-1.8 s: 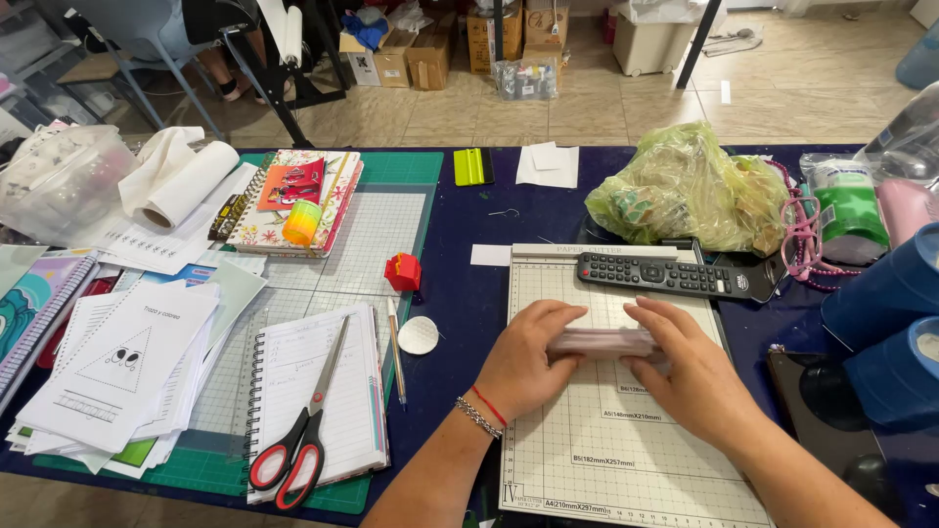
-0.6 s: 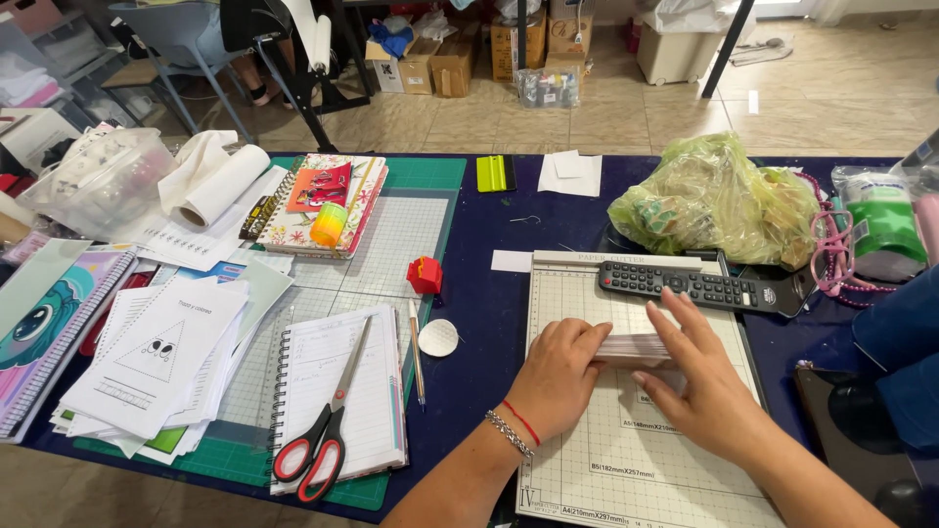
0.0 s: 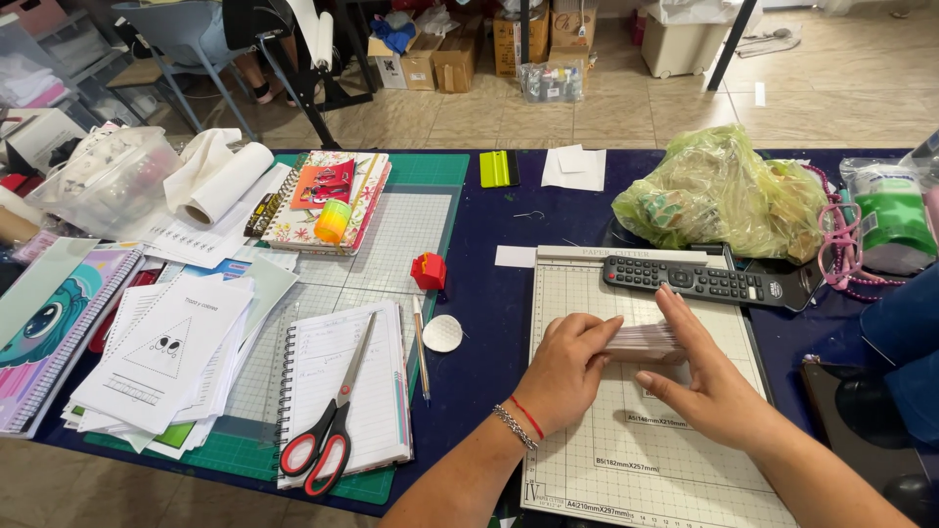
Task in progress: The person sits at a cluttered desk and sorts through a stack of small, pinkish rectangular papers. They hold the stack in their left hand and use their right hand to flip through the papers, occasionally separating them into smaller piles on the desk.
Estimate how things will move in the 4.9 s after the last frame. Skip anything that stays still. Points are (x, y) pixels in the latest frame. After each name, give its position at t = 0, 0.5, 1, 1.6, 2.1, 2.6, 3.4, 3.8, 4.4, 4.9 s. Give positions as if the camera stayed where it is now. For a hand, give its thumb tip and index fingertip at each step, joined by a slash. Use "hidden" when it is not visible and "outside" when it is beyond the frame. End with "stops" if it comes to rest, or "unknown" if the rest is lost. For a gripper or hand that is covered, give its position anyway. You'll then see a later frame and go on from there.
right hand: (643, 377)/(658, 293) (647, 373)/(642, 307) (648, 370)/(641, 314) stops

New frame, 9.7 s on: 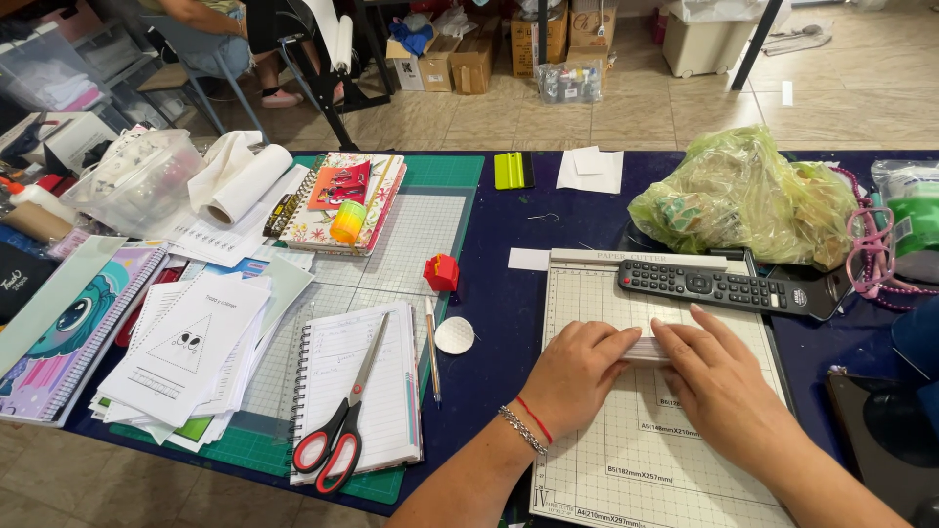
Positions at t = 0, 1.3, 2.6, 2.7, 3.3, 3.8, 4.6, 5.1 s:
stack of pink paper cards: (644, 349) (597, 348) (620, 376) (620, 376) (608, 362) (586, 335) (573, 333) (577, 332)
pink paper card: hidden (609, 348) (655, 384) (654, 383) (670, 368) (678, 382) (682, 380) hidden
pink paper card: hidden hidden hidden hidden (636, 365) (614, 337) (750, 344) (686, 377)
left hand: (623, 361)/(638, 333) (628, 356)/(631, 331) (652, 390)/(662, 362) (650, 390)/(657, 359) (636, 373)/(643, 345) (630, 347)/(617, 314) (592, 335)/(602, 317) (606, 339)/(606, 310)
right hand: (670, 372)/(654, 323) (685, 348)/(677, 364) (666, 375)/(674, 387) (665, 374)/(661, 382) (681, 362)/(693, 360) (674, 359)/(694, 322) (723, 322)/(712, 320) (686, 357)/(704, 323)

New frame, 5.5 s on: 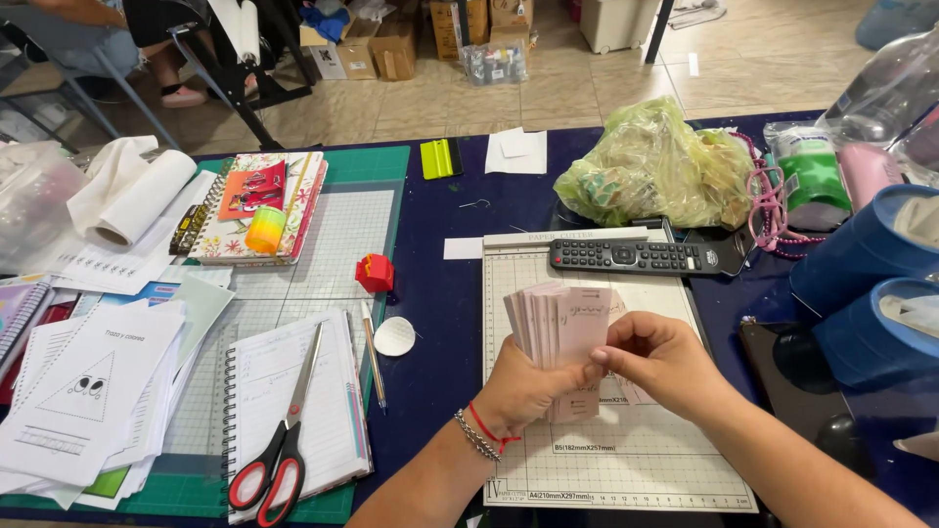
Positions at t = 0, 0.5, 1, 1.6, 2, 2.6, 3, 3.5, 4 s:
stack of pink paper cards: (563, 349) (546, 340) (537, 334) (564, 350) stops
pink paper card: (584, 353) (612, 320) (636, 340) (618, 349) stops
left hand: (607, 364)/(590, 329) (581, 334)/(576, 319) (568, 334)/(562, 310) (606, 371)/(586, 331) (594, 364)/(591, 326) (596, 373)/(593, 336) stops
right hand: (585, 358)/(593, 353) (609, 317)/(614, 316) (638, 306)/(644, 279) (596, 357)/(606, 354) (592, 344)/(610, 353) (588, 351)/(609, 362) stops

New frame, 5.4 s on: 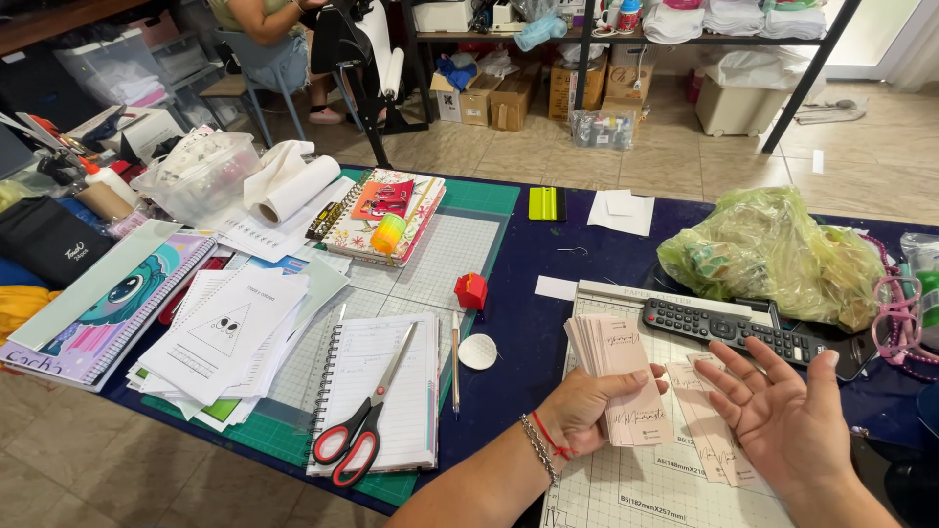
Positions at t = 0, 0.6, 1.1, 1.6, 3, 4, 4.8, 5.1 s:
stack of pink paper cards: (619, 378) (619, 379) (618, 379) (618, 378) (625, 384) (656, 407) (680, 442) (687, 451)
left hand: (648, 376)/(655, 363) (648, 379)/(658, 370) (648, 378)/(656, 365) (649, 379)/(656, 362) (661, 389)/(663, 368) (692, 441)/(688, 409) (698, 484)/(710, 424) (699, 491)/(715, 432)
right hand: (837, 348)/(744, 341) (836, 351)/(743, 342) (835, 348)/(743, 341) (833, 348)/(742, 341) (826, 345)/(736, 338) (678, 417)/(710, 440) (666, 485)/(700, 419) (664, 498)/(685, 435)

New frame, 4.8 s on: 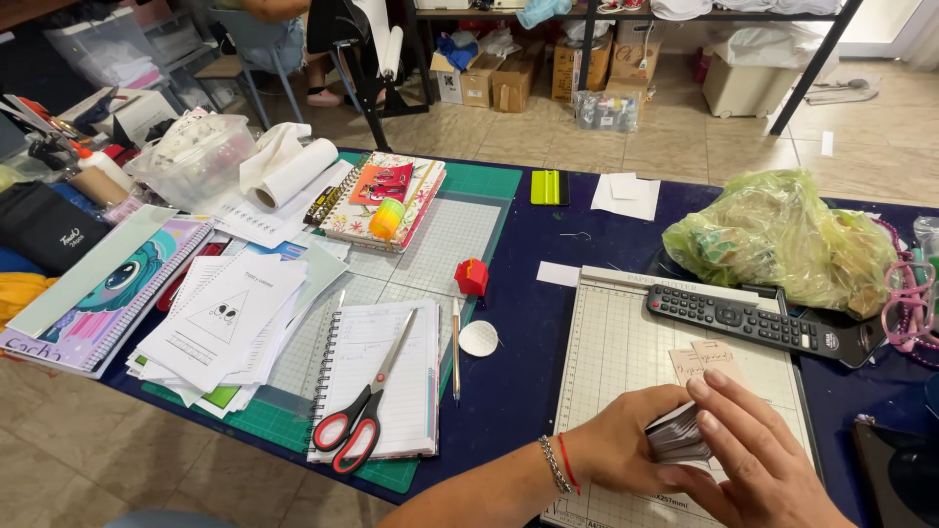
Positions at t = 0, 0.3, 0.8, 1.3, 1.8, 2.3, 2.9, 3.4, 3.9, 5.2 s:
stack of pink paper cards: (679, 436) (686, 444) (686, 456) (681, 457) (674, 441) (674, 421) (669, 431) (669, 434) stops
left hand: (697, 478)/(711, 417) (698, 484)/(716, 425) (699, 496)/(714, 439) (702, 493)/(715, 454) (707, 478)/(708, 438) (701, 449)/(691, 428) (702, 465)/(699, 433) (699, 460)/(698, 443) (688, 471)/(694, 440) (690, 466)/(704, 453)
right hand: (664, 478)/(700, 414) (662, 492)/(684, 430) (656, 492)/(688, 440) (655, 496)/(679, 434) (657, 488)/(681, 416) (662, 480)/(714, 415) (657, 486)/(678, 415) (667, 470)/(679, 420) (668, 463)/(687, 414) (663, 469)/(689, 420)

